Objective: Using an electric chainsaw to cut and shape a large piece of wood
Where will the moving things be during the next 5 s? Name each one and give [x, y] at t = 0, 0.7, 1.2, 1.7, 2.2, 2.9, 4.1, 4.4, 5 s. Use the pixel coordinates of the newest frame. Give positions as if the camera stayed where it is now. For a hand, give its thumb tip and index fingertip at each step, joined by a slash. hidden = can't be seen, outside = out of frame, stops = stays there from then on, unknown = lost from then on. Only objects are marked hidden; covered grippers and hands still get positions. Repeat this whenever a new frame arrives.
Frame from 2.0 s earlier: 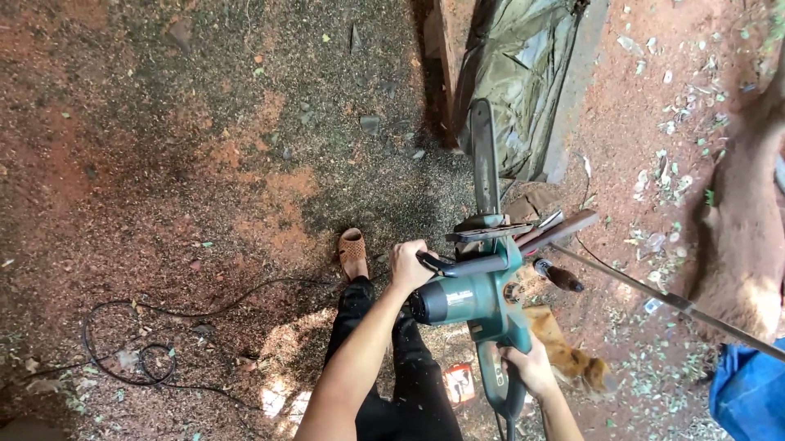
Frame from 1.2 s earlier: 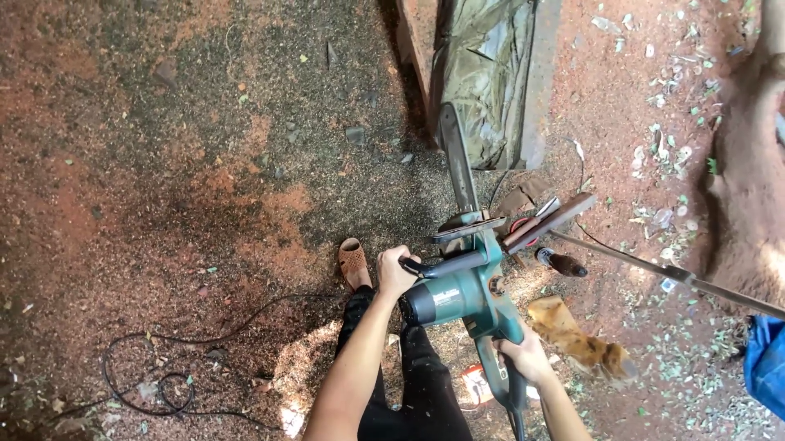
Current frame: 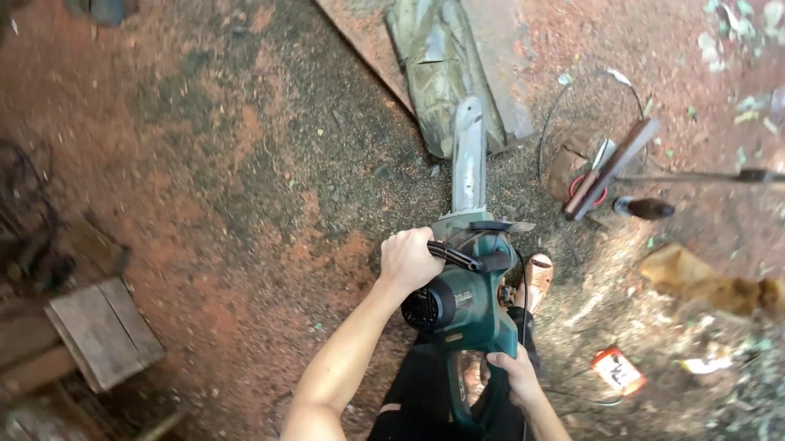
teal electric chainsaw: [469, 284] [454, 284] [439, 286] [426, 281] [431, 285] [433, 279] [444, 280] [448, 279] [454, 275]
left hand: [434, 250]/[426, 254] [407, 257]/[402, 256] [401, 251]/[390, 254] [381, 243]/[376, 248] [386, 252]/[382, 254] [388, 246]/[383, 252] [393, 249]/[387, 257] [395, 252]/[390, 260] [400, 250]/[396, 255]
right hand: [487, 355]/[484, 347] [464, 355]/[466, 349] [441, 351]/[443, 346] [424, 344]/[432, 339] [432, 346]/[440, 327] [438, 340]/[443, 331] [455, 338]/[458, 328] [460, 339]/[466, 329] [463, 333]/[475, 321]

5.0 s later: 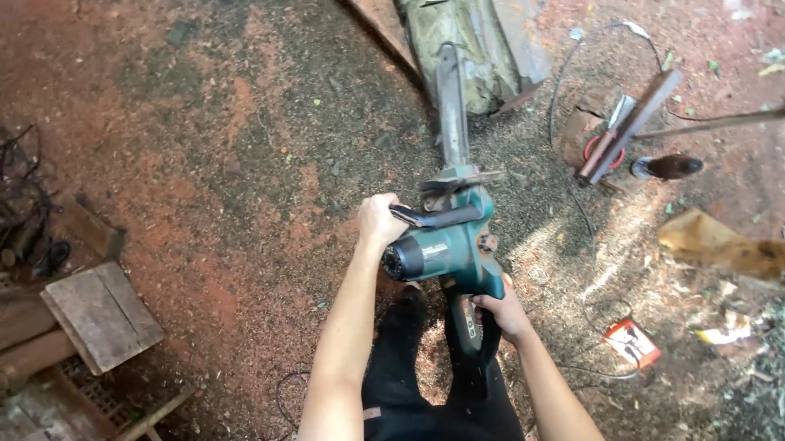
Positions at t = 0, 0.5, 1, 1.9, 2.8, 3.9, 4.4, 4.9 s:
teal electric chainsaw: [461, 235] [462, 235] [467, 236] [474, 233] [473, 231] [478, 225] [484, 219] [481, 219]
left hand: [402, 210]/[398, 216] [401, 212]/[394, 222] [406, 216]/[397, 227] [411, 217]/[403, 226] [412, 216]/[403, 227] [414, 216]/[404, 231] [417, 210]/[409, 226] [416, 211]/[407, 223]
right hand: [472, 297]/[485, 285] [483, 304]/[490, 291] [491, 305]/[496, 295] [500, 298]/[506, 289] [498, 297]/[502, 289] [510, 298]/[516, 279] [518, 290]/[521, 271] [513, 285]/[518, 278]

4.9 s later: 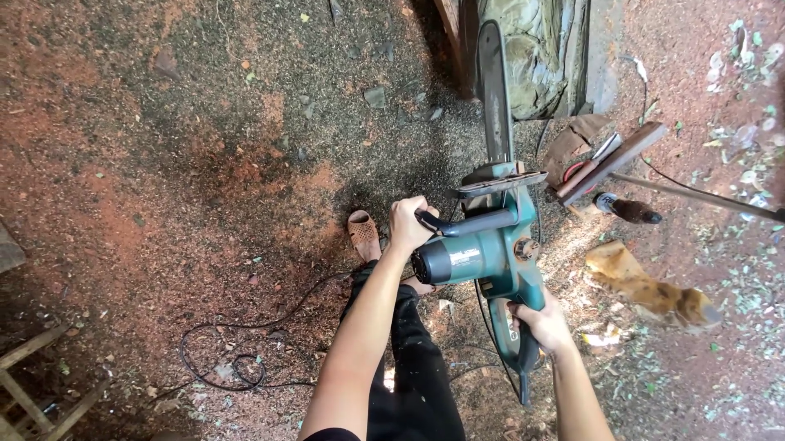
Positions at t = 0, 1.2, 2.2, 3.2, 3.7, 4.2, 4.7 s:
teal electric chainsaw: [500, 238] [483, 224] [483, 216] [475, 213] [474, 213] [465, 213] [462, 211]
left hand: [431, 209]/[418, 219] [419, 193]/[407, 202] [415, 183]/[404, 192] [407, 181]/[396, 190] [464, 204]/[446, 195] [476, 194]/[456, 186] [470, 190]/[452, 181]
right hand: [514, 309]/[520, 303] [487, 292]/[493, 283] [487, 283]/[495, 271] [476, 286]/[484, 270] [467, 283]/[475, 266] [464, 278]/[473, 264] [461, 270]/[470, 256]

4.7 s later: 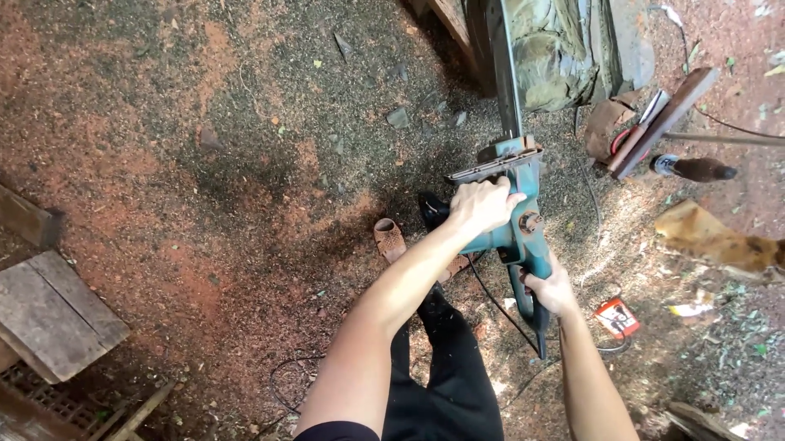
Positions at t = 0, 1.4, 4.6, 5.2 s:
teal electric chainsaw: [515, 218] [518, 218] [223, 241] [194, 248]
left hand: [521, 199]/[499, 191] [522, 196]/[501, 190] [195, 253]/[187, 255] [145, 258]/[140, 261]
right hand: [527, 275]/[533, 259] [532, 274]/[535, 244] [481, 252]/[488, 252] [394, 378]/[388, 373]

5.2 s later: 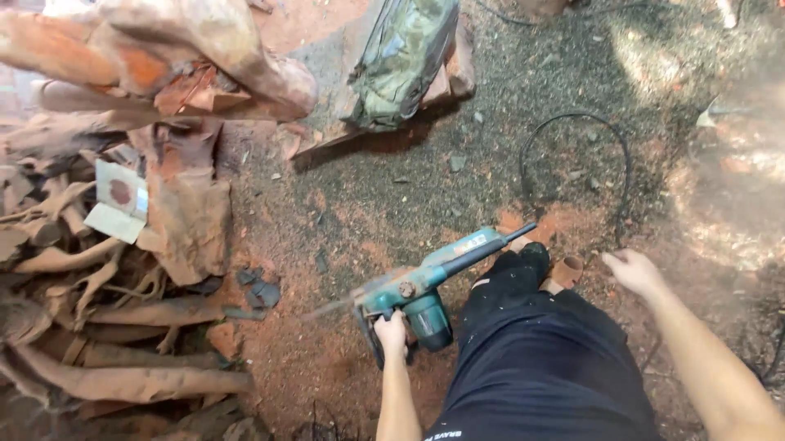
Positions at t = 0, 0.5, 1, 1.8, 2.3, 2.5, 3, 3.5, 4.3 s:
teal electric chainsaw: [411, 294] [386, 326] [351, 255] [383, 154] [387, 78] [383, 63] [381, 51] [383, 57] [387, 68]
left hand: [400, 314]/[400, 317] [360, 354]/[362, 356] [320, 268]/[318, 261] [359, 140]/[362, 134] [385, 53]/[372, 69] [383, 39]/[371, 54] [381, 34]/[383, 53] [384, 33]/[378, 56] [388, 35]/[374, 57]
right hand: [604, 253]/[612, 261] [630, 242]/[615, 244] unknown

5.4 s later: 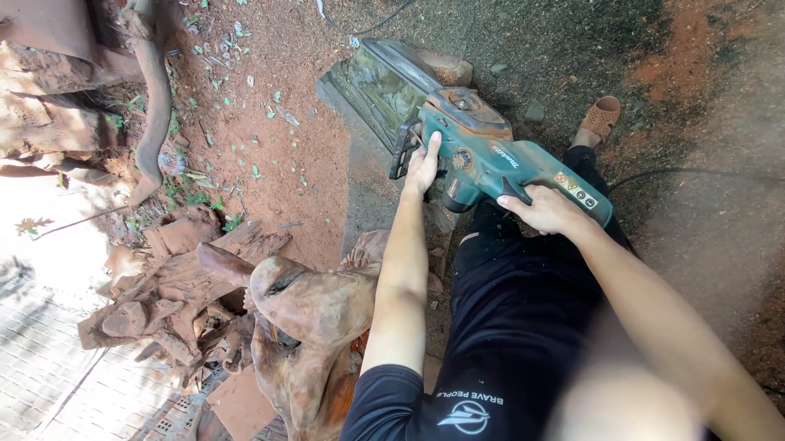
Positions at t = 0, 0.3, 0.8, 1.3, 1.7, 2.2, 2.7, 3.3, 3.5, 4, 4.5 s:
teal electric chainsaw: [476, 147] [475, 145] [480, 148] [481, 148] [477, 145] [477, 141] [479, 142] [591, 150] [626, 147] [573, 128] [497, 111]
left hand: [437, 133]/[434, 146] [438, 131]/[433, 144] [442, 130]/[436, 143] [441, 129]/[435, 142] [440, 127]/[433, 142] [441, 125]/[435, 140] [446, 122]/[438, 139] [570, 133]/[555, 149] [614, 130]/[585, 150] [543, 123]/[522, 131] [456, 116]/[462, 131]
right hand: [500, 198]/[523, 197] [499, 196]/[523, 197] [505, 194]/[527, 195] [502, 195]/[524, 198] [500, 193]/[523, 198] [502, 190]/[524, 196] [504, 188]/[528, 195] [635, 217]/[644, 227] [679, 210]/[681, 211] [631, 172]/[643, 166] [547, 151]/[578, 130]

